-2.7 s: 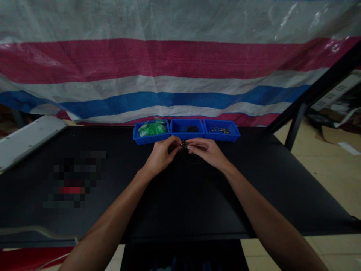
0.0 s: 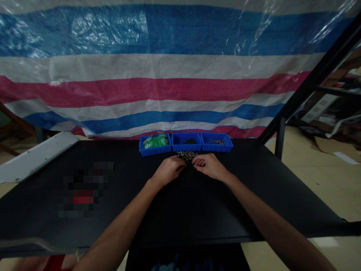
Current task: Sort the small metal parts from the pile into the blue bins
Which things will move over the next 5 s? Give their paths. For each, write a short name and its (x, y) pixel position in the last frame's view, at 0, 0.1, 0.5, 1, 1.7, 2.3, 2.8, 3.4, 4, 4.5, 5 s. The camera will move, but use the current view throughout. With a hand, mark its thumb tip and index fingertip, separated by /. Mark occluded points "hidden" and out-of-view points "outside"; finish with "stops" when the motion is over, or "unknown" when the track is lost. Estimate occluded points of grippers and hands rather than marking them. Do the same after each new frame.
left hand: (184, 167)/(188, 168) (183, 166)/(187, 167) (185, 162)/(187, 160) (192, 172)/(197, 167) (186, 162)/(186, 160) (177, 171)/(181, 173) (182, 160)/(183, 158) (177, 165)/(178, 166) (182, 160)/(183, 161) (179, 164)/(179, 164) (180, 159)/(181, 160)
right hand: (196, 166)/(192, 165) (195, 165)/(191, 164) (191, 166)/(188, 159) (191, 148)/(190, 133) (189, 164)/(185, 158) (192, 149)/(191, 148) (189, 164)/(186, 156) (192, 152)/(193, 136) (188, 162)/(185, 155) (194, 152)/(191, 145) (191, 155)/(189, 149)

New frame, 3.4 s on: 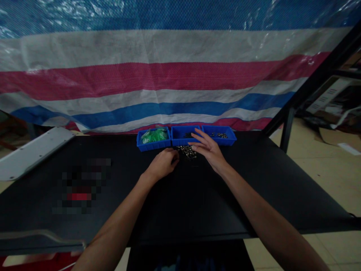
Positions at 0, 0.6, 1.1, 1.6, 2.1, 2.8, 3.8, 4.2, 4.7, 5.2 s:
left hand: (177, 160)/(178, 161) (182, 154)/(183, 156) (179, 159)/(179, 159) (180, 153)/(181, 155) (184, 158)/(187, 158) (179, 158)/(181, 158) (183, 160)/(184, 160) (183, 155)/(184, 154) (187, 159)/(188, 156) (186, 161)/(187, 163)
right hand: (192, 147)/(194, 129) (188, 158)/(185, 150) (194, 147)/(191, 139) (192, 150)/(189, 143) (190, 154)/(190, 154) (195, 145)/(192, 141) (196, 145)/(195, 131) (193, 148)/(191, 144) (191, 157)/(191, 156) (197, 145)/(196, 131)

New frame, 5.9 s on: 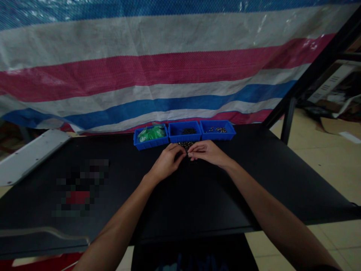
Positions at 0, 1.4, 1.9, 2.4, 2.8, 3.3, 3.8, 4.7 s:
left hand: (184, 154)/(186, 155) (187, 156)/(188, 152) (185, 159)/(186, 160) (179, 154)/(184, 149) (185, 154)/(186, 149) (185, 159)/(186, 160) (182, 152)/(183, 148) (182, 160)/(186, 158)
right hand: (189, 156)/(188, 153) (190, 148)/(191, 150) (193, 142)/(190, 132) (190, 148)/(188, 144) (189, 154)/(187, 151) (193, 144)/(193, 124) (188, 155)/(184, 148) (193, 142)/(191, 130)

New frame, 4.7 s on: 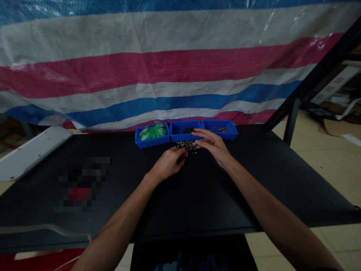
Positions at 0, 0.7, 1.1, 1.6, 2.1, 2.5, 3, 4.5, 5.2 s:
pile of small metal parts: (189, 148) (189, 148) (189, 148) (189, 151) (189, 153) (187, 153) (187, 157) stops
left hand: (183, 159)/(188, 158) (184, 151)/(185, 148) (176, 152)/(184, 142) (179, 154)/(189, 145) (180, 154)/(190, 148) (173, 150)/(182, 146) (175, 154)/(180, 151) (178, 155)/(183, 150) (184, 147)/(180, 147)
right hand: (195, 141)/(194, 129) (188, 151)/(186, 149) (198, 143)/(193, 137) (199, 151)/(186, 141) (199, 151)/(187, 143) (197, 155)/(189, 149) (196, 151)/(194, 143) (194, 147)/(188, 145) (190, 150)/(185, 142)

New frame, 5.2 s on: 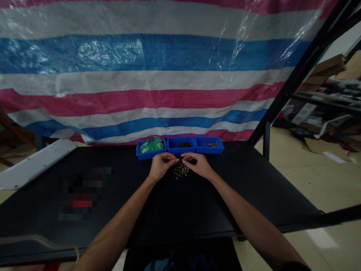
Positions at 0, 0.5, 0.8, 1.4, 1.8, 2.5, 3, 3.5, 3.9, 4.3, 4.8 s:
left hand: (179, 159)/(176, 159) (177, 157)/(176, 161) (173, 164)/(174, 165) (177, 161)/(178, 162) (177, 164)/(181, 164) (179, 158)/(175, 157) (174, 166)/(186, 158) (175, 162)/(182, 159) (176, 164)/(182, 162) (173, 163)/(176, 163) (178, 158)/(176, 158)
right hand: (184, 162)/(180, 155) (185, 156)/(184, 153) (198, 149)/(197, 141) (181, 163)/(179, 158) (195, 147)/(196, 143) (182, 160)/(180, 155) (197, 146)/(197, 142) (197, 149)/(198, 142) (196, 149)/(194, 145) (194, 150)/(193, 146) (180, 164)/(178, 160)

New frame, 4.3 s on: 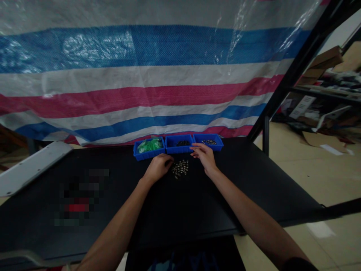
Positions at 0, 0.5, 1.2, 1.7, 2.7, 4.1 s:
left hand: (172, 162)/(175, 162) (176, 157)/(174, 157) (174, 165)/(174, 166) (174, 160)/(175, 158) (173, 162)/(174, 162) (174, 169)/(176, 167)
right hand: (193, 148)/(192, 144) (179, 163)/(177, 159) (199, 145)/(199, 139) (187, 153)/(184, 149) (194, 145)/(195, 139) (196, 144)/(201, 134)

